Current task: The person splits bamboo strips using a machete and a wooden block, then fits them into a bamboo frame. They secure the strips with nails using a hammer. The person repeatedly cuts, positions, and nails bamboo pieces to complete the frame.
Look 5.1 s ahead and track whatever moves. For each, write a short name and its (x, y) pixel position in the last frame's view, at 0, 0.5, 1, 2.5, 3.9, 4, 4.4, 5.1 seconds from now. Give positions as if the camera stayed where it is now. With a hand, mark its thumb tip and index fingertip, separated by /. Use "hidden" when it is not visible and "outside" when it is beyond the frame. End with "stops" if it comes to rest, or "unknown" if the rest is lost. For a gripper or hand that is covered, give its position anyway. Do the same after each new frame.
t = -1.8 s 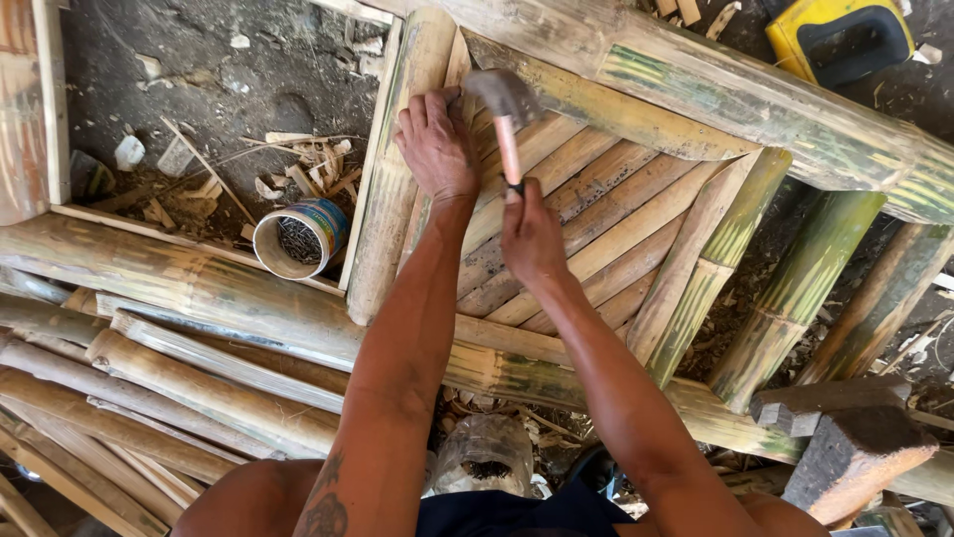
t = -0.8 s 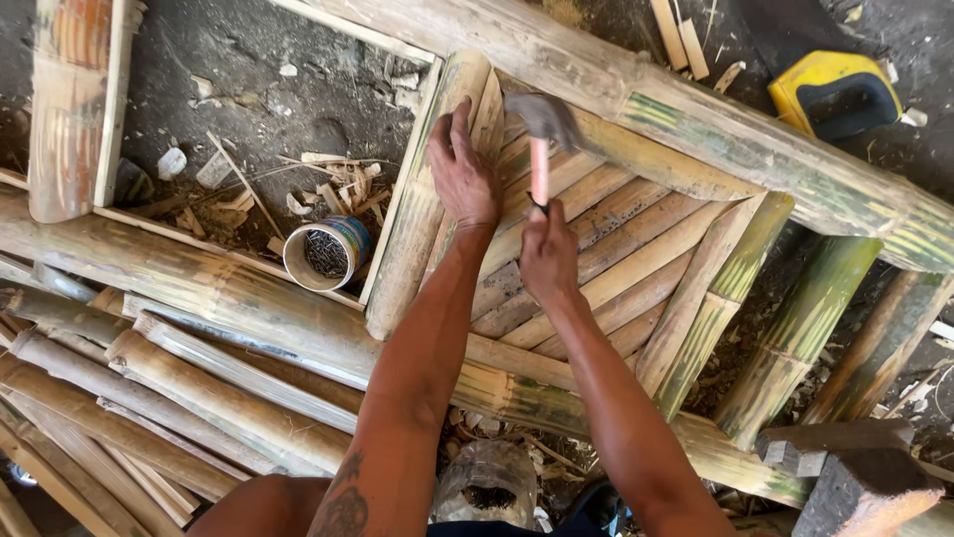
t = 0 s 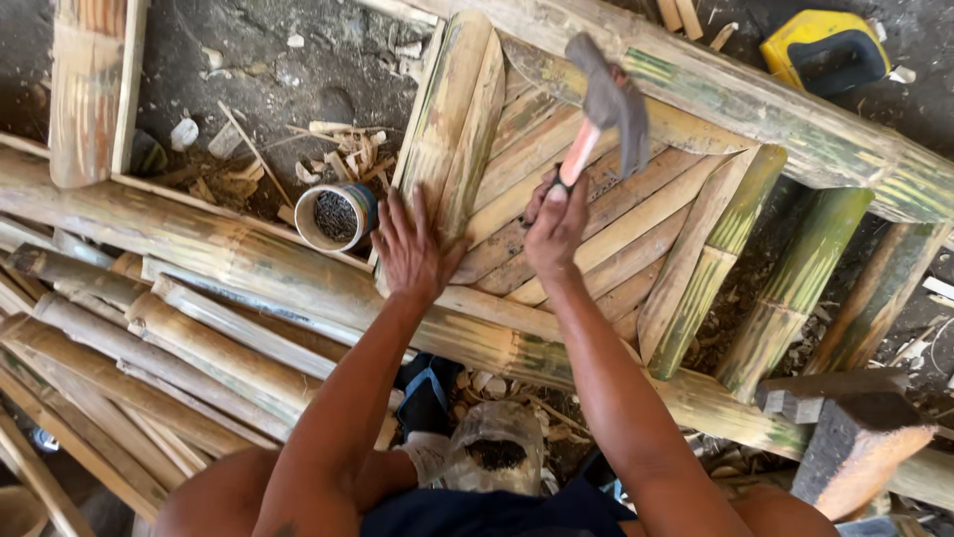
claw hammer: (581, 146) (518, 107) (566, 283) (513, 310) (496, 327) (496, 328) (497, 313) (484, 320)
left hand: (472, 235)/(419, 177) (461, 242)/(426, 182) (462, 258)/(437, 203) (434, 226)/(437, 216) (444, 284)/(410, 224) (437, 291)/(394, 226) (444, 269)/(398, 213) (443, 272)/(391, 213)
right hand: (545, 183)/(546, 165) (524, 159)/(519, 156) (565, 291)/(553, 298) (514, 328)/(511, 329) (499, 322)/(487, 329) (499, 327)/(485, 336) (494, 313)/(479, 324) (471, 322)/(476, 313)

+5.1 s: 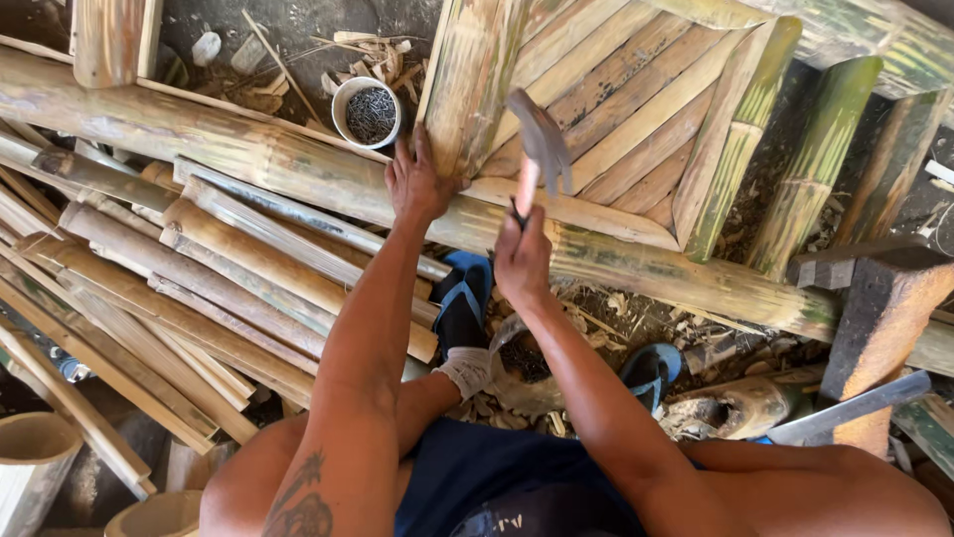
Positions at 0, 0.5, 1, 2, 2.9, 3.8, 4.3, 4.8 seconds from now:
claw hammer: (526, 186) (503, 181) (499, 187) (502, 178) (317, 350) (385, 254) stops
white and blue cup of nails: (368, 112) (368, 112) (368, 112) (361, 113) (174, 316) hidden hidden hidden
machete with blue handle: (842, 412) (842, 412) (842, 412) (842, 412) (842, 412) (842, 412) (899, 448) (793, 461)
left hand: (468, 185)/(416, 123) (469, 184)/(413, 122) (467, 186)/(412, 124) (376, 134)/(369, 112) (192, 309)/(201, 314) (532, 222)/(526, 198) (796, 372)/(794, 357) (776, 376)/(768, 366)
right hand: (506, 213)/(508, 209) (505, 222)/(505, 217) (501, 215)/(506, 206) (507, 198)/(501, 214) (376, 328)/(367, 306) (644, 238)/(640, 201) (842, 427)/(868, 440) (763, 471)/(764, 459)

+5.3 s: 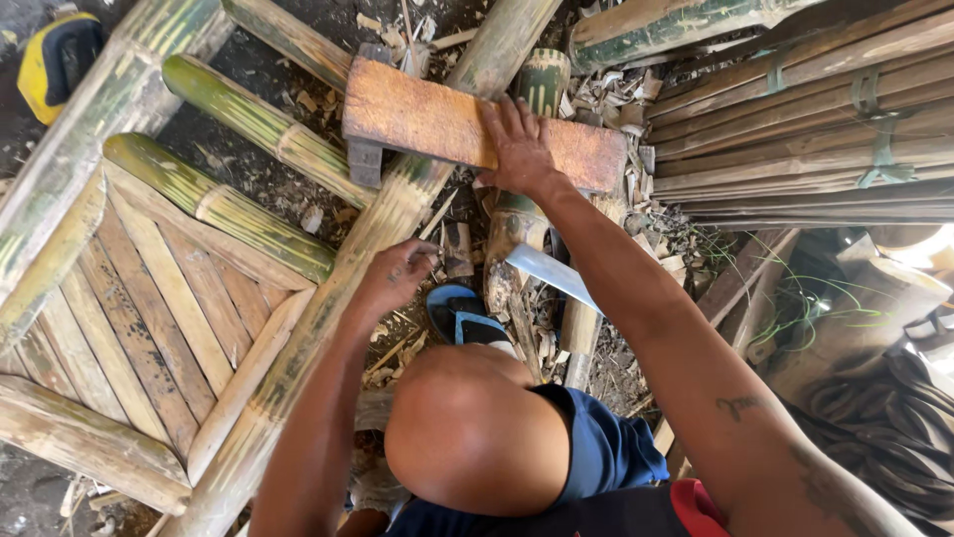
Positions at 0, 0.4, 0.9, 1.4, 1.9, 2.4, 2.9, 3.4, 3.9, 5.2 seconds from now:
small wooden stool block: (480, 127) (511, 120) (636, 250) hidden hidden hidden hidden hidden hidden (706, 292)
bamboo frame with slatted panel: (142, 313) (142, 313) (142, 313) (142, 313) (142, 313) (193, 311) (196, 300) (221, 151) (310, 165) (310, 165)
left hand: (434, 260)/(435, 251) (427, 256)/(430, 247) (390, 264)/(389, 253) (182, 348)/(181, 337) (60, 498)/(47, 494) (63, 487)/(97, 486) (71, 457)/(99, 460) (184, 325)/(168, 315) (200, 448)/(224, 458) (337, 301)/(339, 291)
right hand: (482, 184)/(485, 100) (508, 186)/(510, 86) (595, 204)/(613, 147) (185, 370)/(158, 345) (132, 471)/(114, 469) outside/(155, 522) (196, 522)/(195, 499) (263, 387)/(258, 357) (231, 497)/(208, 444) (425, 259)/(417, 231)

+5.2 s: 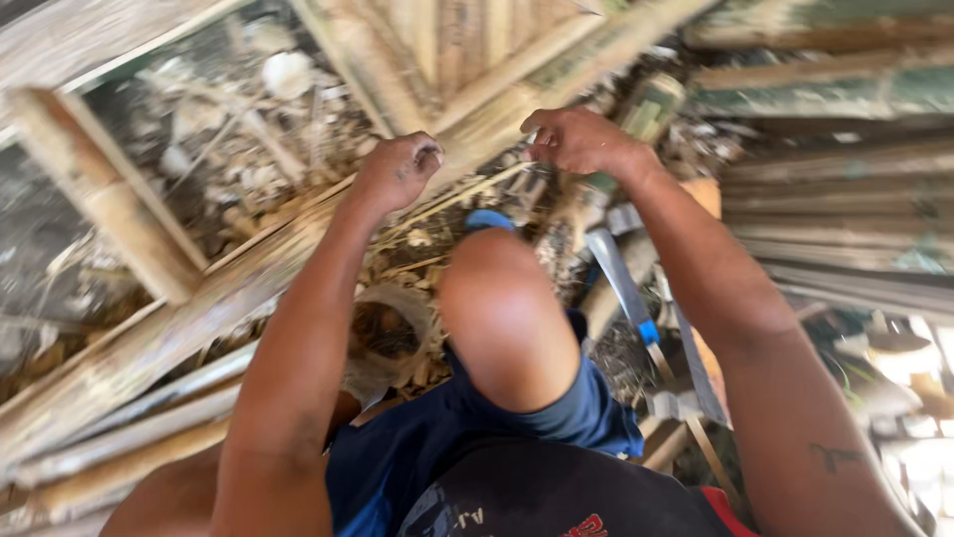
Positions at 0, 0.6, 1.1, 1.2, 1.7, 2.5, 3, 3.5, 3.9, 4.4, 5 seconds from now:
small wooden stool block: (701, 298) (701, 298) (701, 298) (701, 298) (701, 298) (701, 298) (701, 298) (701, 298) (698, 257) (689, 155) (639, 88)
left hand: (436, 161)/(436, 157) (507, 169)/(508, 163) (515, 180)/(515, 174) (512, 183)/(509, 178) (484, 202)/(483, 196) (450, 219)/(451, 220) (436, 225)/(439, 230) (475, 215)/(471, 209) (538, 158)/(537, 147) (558, 151)/(549, 145) (498, 168)/(495, 166)
right hand: (534, 153)/(530, 129) (611, 213)/(608, 201) (556, 215)/(552, 200) (548, 225)/(542, 205) (548, 218)/(530, 196) (562, 134)/(567, 138) (532, 162)/(540, 113) (562, 236)/(563, 209) (658, 263)/(704, 199) (669, 196)/(721, 121) (600, 132)/(615, 53)

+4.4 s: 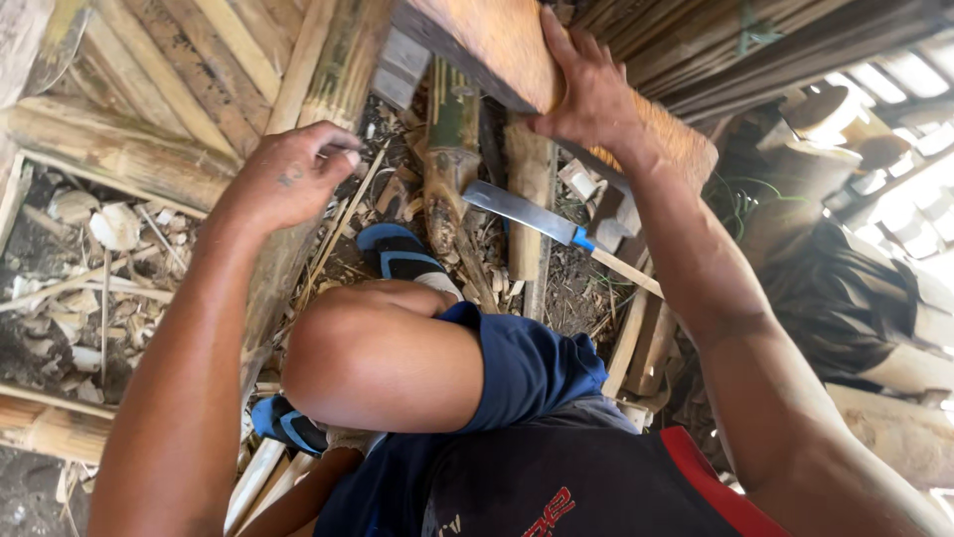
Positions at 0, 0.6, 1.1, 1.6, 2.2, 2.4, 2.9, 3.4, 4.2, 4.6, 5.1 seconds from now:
white and blue cup of nails: outside outside outside outside outside outside outside outside (86, 470) (111, 477) (111, 477)
small wooden stool block: (537, 75) (432, 32) (433, 38) (428, 24) stops
clear plastic container of nails: (341, 375) (341, 375) (341, 375) (341, 375) (341, 375) (341, 375) (341, 375) (341, 375) (341, 375) (341, 375) (340, 298)
left hand: (356, 159)/(354, 149) (319, 195)/(324, 188) (333, 223)/(337, 213) (307, 215)/(311, 207) (114, 304)/(118, 306) (150, 462)/(153, 450) outside outside (104, 490)/(106, 487) outside (199, 360)/(196, 344)
right hand: (534, 132)/(551, 19) (424, 93)/outside (420, 84)/outside (474, 63)/(474, 37) (143, 276)/(102, 267) (144, 459)/(111, 457) (272, 503)/(258, 508) (252, 469)/(239, 466) (245, 403)/(241, 398) (315, 413)/(302, 408) (303, 250)/(278, 270)

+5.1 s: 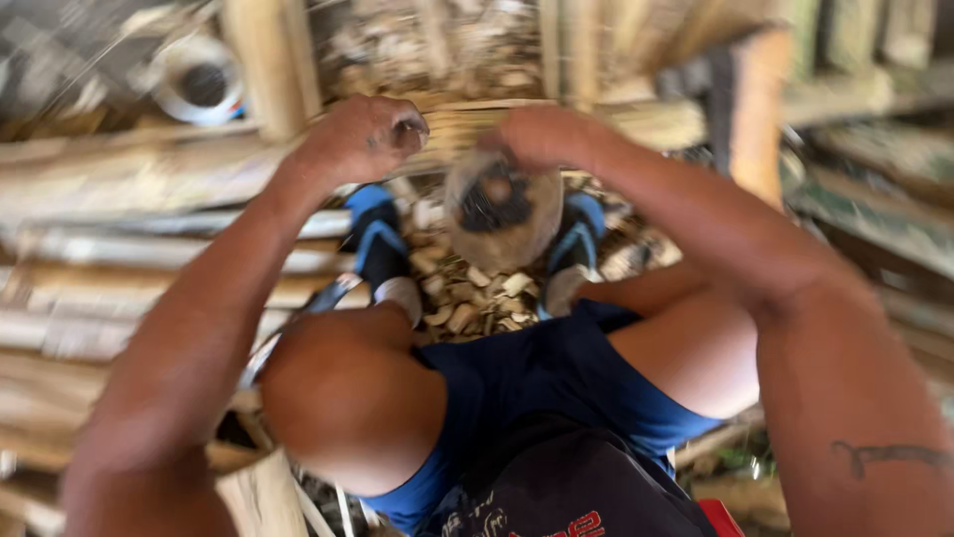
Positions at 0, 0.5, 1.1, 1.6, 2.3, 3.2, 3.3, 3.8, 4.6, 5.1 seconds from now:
machete with blue handle: (782, 359) (782, 359) (782, 359) (693, 337) (757, 258) hidden hidden hidden hidden hidden
clear plastic container of nails: (502, 206) (699, 275) (629, 420) (629, 420) hidden hidden hidden hidden hidden hidden
pale split bamboo strip: (199, 243) (199, 243) (199, 243) (199, 243) (199, 243) (199, 243) (199, 243) (205, 296) (192, 285) (192, 285)
bunch of split bamboo slats: (112, 334) (112, 334) (112, 334) (112, 334) (112, 334) (112, 334) (112, 334) (112, 334) (124, 358) (99, 342)
left hand: (416, 134)/(417, 123) (676, 188)/(671, 168) (687, 213)/(688, 194) (594, 166)/(584, 155) (602, 195)/(599, 178) (201, 336)/(190, 323) (213, 364)/(204, 359) (214, 349)/(181, 341) (171, 388)/(136, 408) (154, 365)/(128, 374)
right hand: (517, 153)/(480, 145) (731, 234)/(699, 216) (654, 376)/(648, 350) (646, 286)/(652, 284) (623, 168)/(623, 152) (257, 282)/(229, 274) (266, 292)/(242, 285) (284, 307)/(269, 297) (282, 322)/(270, 313) (314, 254)/(301, 245)

